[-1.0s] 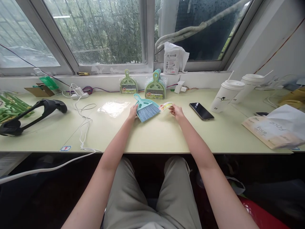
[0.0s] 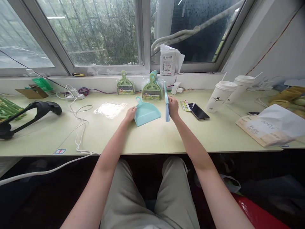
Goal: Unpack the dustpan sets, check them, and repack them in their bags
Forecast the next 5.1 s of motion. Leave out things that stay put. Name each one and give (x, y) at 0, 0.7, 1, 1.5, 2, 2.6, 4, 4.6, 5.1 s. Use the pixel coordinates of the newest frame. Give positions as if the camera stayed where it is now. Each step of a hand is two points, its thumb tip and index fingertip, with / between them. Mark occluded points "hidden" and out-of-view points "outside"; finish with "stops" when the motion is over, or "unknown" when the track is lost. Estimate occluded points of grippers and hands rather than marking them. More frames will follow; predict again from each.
teal dustpan: (145, 113) (144, 113) (162, 120) (162, 121) (160, 115) (139, 106) (150, 106) (149, 103) (152, 105)
teal hand brush: (167, 104) (173, 118) (164, 120) (163, 119) (159, 115) (139, 106) (150, 105) (149, 102) (152, 104)
colorful label card: (185, 106) (185, 106) (185, 106) (185, 106) (185, 106) (169, 106) (155, 111) (154, 108) (157, 107)
left hand: (138, 108)/(138, 112) (135, 111)/(135, 113) (155, 118)/(155, 121) (147, 116)/(151, 117) (151, 110)/(150, 105) (135, 103)/(135, 104) (152, 112)/(148, 106) (149, 111)/(147, 105) (126, 112)/(128, 110)
right hand: (169, 98)/(166, 103) (170, 113)/(173, 111) (161, 114)/(162, 113) (156, 117)/(157, 116) (156, 110)/(158, 110) (175, 111)/(170, 111) (151, 110)/(155, 105) (154, 109)/(155, 106) (158, 109)/(160, 106)

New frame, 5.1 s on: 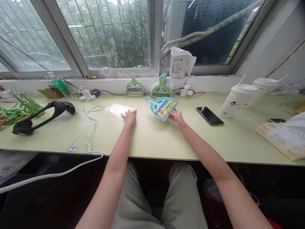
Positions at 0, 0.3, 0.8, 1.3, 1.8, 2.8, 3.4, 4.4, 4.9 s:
teal dustpan: (161, 107) (161, 111) (162, 112) (159, 110) (160, 105) (162, 100) (162, 100) (163, 98) (164, 98)
teal hand brush: (161, 106) (161, 110) (162, 112) (158, 109) (159, 104) (162, 99) (162, 98) (163, 97) (164, 97)
colorful label card: (167, 109) (166, 112) (168, 112) (164, 111) (164, 109) (167, 106) (168, 105) stops
clear plastic bag: (120, 111) (139, 112) (133, 112) (137, 106) (147, 99) (160, 100) (161, 99) (162, 99) (165, 99)
left hand: (135, 113)/(137, 111) (135, 113)/(139, 114) (138, 114)/(139, 106) (140, 110)/(142, 101) (148, 106)/(142, 98) (160, 108)/(161, 106) (160, 109)/(159, 105) (161, 110)/(159, 104) (161, 109)/(163, 104)
right hand: (168, 111)/(169, 108) (167, 113)/(168, 110) (170, 115)/(170, 112) (165, 113)/(166, 110) (164, 111)/(165, 108) (166, 108)/(173, 105) (168, 107)/(170, 103) (171, 104)/(171, 103) (171, 104)/(172, 102)

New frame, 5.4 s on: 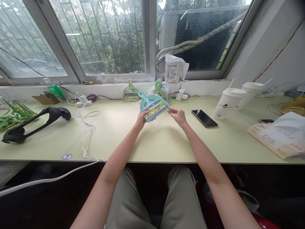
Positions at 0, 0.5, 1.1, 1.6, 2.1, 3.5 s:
teal dustpan: (153, 106) (154, 112) (160, 115) (160, 106) (156, 106) (130, 91)
teal hand brush: (153, 104) (154, 111) (160, 114) (160, 106) (156, 105) (130, 91)
colorful label card: (155, 111) (155, 116) (161, 120) (161, 112) (156, 113) (131, 96)
clear plastic bag: (154, 107) (155, 113) (161, 116) (160, 108) (156, 107) (130, 92)
left hand: (149, 112)/(149, 108) (150, 118)/(150, 117) (157, 119)/(156, 118) (157, 117)/(148, 104) (150, 114)/(148, 112) (126, 96)/(120, 90)
right hand: (168, 112)/(167, 109) (167, 112)/(165, 113) (168, 118)/(169, 114) (167, 114)/(170, 111) (165, 114)/(167, 113) (162, 119)/(159, 114)

